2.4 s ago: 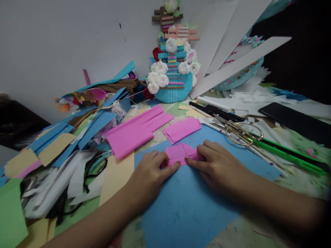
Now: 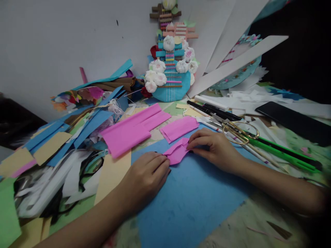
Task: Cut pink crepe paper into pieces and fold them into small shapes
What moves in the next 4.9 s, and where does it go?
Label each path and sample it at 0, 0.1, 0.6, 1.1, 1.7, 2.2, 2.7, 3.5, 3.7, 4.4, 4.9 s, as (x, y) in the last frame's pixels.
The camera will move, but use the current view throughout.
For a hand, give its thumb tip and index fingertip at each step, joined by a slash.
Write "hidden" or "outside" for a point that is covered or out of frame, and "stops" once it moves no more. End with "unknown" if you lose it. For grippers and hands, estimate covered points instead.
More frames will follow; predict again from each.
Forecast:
pink crepe paper piece with folded corners: (177, 152) (177, 152) (179, 156) stops
left hand: (169, 170)/(172, 165) (170, 171)/(173, 165) (168, 170)/(174, 167) (167, 172)/(175, 166) (167, 173)/(176, 168) (176, 180)/(176, 170) (176, 171)/(178, 168) (170, 167)/(174, 168) (169, 164)/(170, 168) stops
right hand: (192, 149)/(186, 151) (191, 150)/(186, 153) (194, 159)/(191, 157) (194, 159)/(190, 158) (194, 159)/(190, 157) (193, 157)/(192, 158) (194, 157)/(192, 158) (194, 155)/(195, 157) stops

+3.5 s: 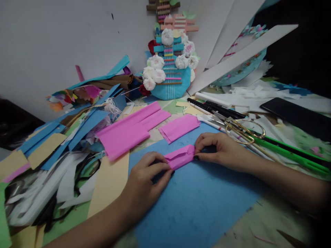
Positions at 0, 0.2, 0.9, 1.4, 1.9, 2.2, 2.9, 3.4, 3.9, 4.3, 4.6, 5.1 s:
left hand: (170, 170)/(174, 171) (168, 167)/(170, 171) (168, 165)/(168, 170) (168, 165)/(167, 171) (168, 166)/(167, 171) (167, 166)/(167, 167) (169, 168)/(174, 167) (171, 170)/(174, 170) (166, 159)/(170, 159) (167, 164)/(168, 167) (170, 165)/(171, 156) (170, 167)/(173, 160)
right hand: (196, 156)/(197, 159) (195, 154)/(197, 157) (195, 155)/(197, 158) (193, 155)/(197, 159) (194, 157)/(197, 160) (194, 158)/(197, 157) (194, 161)/(189, 161) (195, 157)/(190, 161) (190, 150)/(186, 152) (190, 154)/(183, 150) (191, 157)/(185, 155) (191, 158)/(185, 153)

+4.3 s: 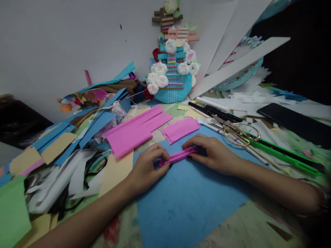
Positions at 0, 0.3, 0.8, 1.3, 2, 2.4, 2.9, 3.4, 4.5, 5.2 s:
pink crepe paper piece with folded corners: (178, 156) (179, 158) (180, 159) (181, 159) (179, 169) (180, 165) (179, 161) (181, 160) (182, 164) (186, 165)
left hand: (168, 162)/(169, 165) (171, 163)/(172, 155) (171, 165)/(174, 158) (168, 163)/(177, 157) (175, 168)/(176, 162) (173, 168)/(171, 157) (171, 166)/(170, 158) (168, 162)/(173, 160) (171, 167)/(174, 164) (168, 163)/(173, 159)
right hand: (190, 154)/(183, 150) (191, 156)/(185, 154) (190, 157)/(185, 152) (189, 158)/(188, 159) (186, 168)/(182, 167) (190, 163)/(186, 165) (191, 159)/(186, 161) (192, 161)/(183, 153) (192, 165)/(182, 170) (190, 169)/(179, 156)

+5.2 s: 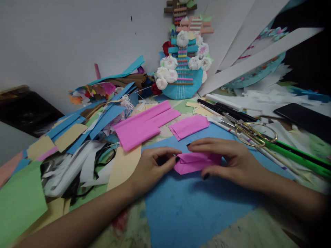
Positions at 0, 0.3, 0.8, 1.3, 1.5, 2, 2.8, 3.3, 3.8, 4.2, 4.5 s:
pink crepe paper piece with folded corners: (196, 163) (194, 162) (200, 167) (198, 174) (203, 183) (207, 190) (193, 157) (189, 156) (191, 155) (192, 160) (191, 163)
left hand: (178, 159)/(182, 155) (177, 157)/(180, 156) (181, 164)/(182, 164) (184, 164)/(181, 171) (186, 169)/(184, 177) (187, 171)/(186, 179) (170, 157)/(178, 154) (180, 158)/(174, 143) (175, 151)/(182, 153) (183, 159)/(182, 163) (185, 163)/(188, 158)
right hand: (201, 166)/(190, 153) (201, 159)/(191, 150) (199, 153)/(193, 155) (191, 169)/(188, 165) (190, 172)/(188, 171) (192, 168)/(191, 175) (210, 150)/(203, 150) (199, 157)/(192, 148) (202, 155)/(195, 145) (198, 156)/(192, 151) (199, 161)/(192, 157)

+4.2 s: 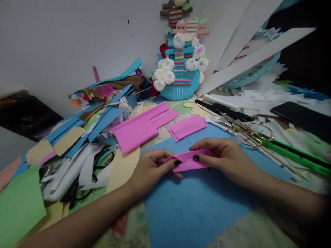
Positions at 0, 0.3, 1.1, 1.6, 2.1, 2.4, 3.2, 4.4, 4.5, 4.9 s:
pink crepe paper piece with folded corners: (189, 161) (189, 164) (188, 156) (187, 156) (187, 157) (185, 158) (182, 166) (168, 113) (176, 111) (176, 111)
left hand: (181, 160)/(180, 163) (183, 164)/(186, 159) (175, 158)/(181, 155) (175, 156)/(174, 153) (176, 156)/(173, 156) (182, 164)/(180, 165) (183, 172)/(184, 173) (169, 114)/(168, 111) (173, 110)/(172, 107) (180, 121)/(186, 115)
right hand: (196, 157)/(190, 152) (196, 161)/(189, 158) (205, 152)/(196, 152) (199, 157)/(196, 150) (199, 159)/(196, 150) (193, 163)/(187, 154) (189, 170)/(184, 171) (217, 133)/(206, 133) (217, 134)/(206, 134) (215, 136)/(204, 137)

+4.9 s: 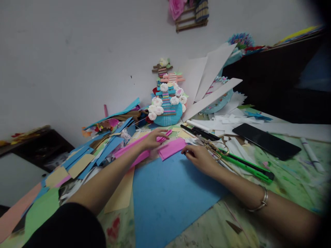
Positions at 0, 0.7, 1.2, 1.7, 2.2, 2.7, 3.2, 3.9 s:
rectangular pink crepe paper piece: (172, 148) (173, 146) (175, 161) (172, 164) (172, 173) (170, 185) stops
left hand: (166, 143)/(170, 139) (164, 147)/(167, 148) (163, 156)/(160, 161) (165, 177)/(162, 153) (168, 183)/(170, 187) (166, 199)/(169, 202) (166, 199)/(168, 201) (167, 195)/(167, 198)
right hand: (187, 154)/(181, 155) (189, 156)/(183, 156) (176, 160)/(177, 156) (177, 167)/(170, 165) (181, 182)/(168, 176) (180, 191)/(178, 196) (178, 192)/(178, 197) (178, 191)/(178, 194)

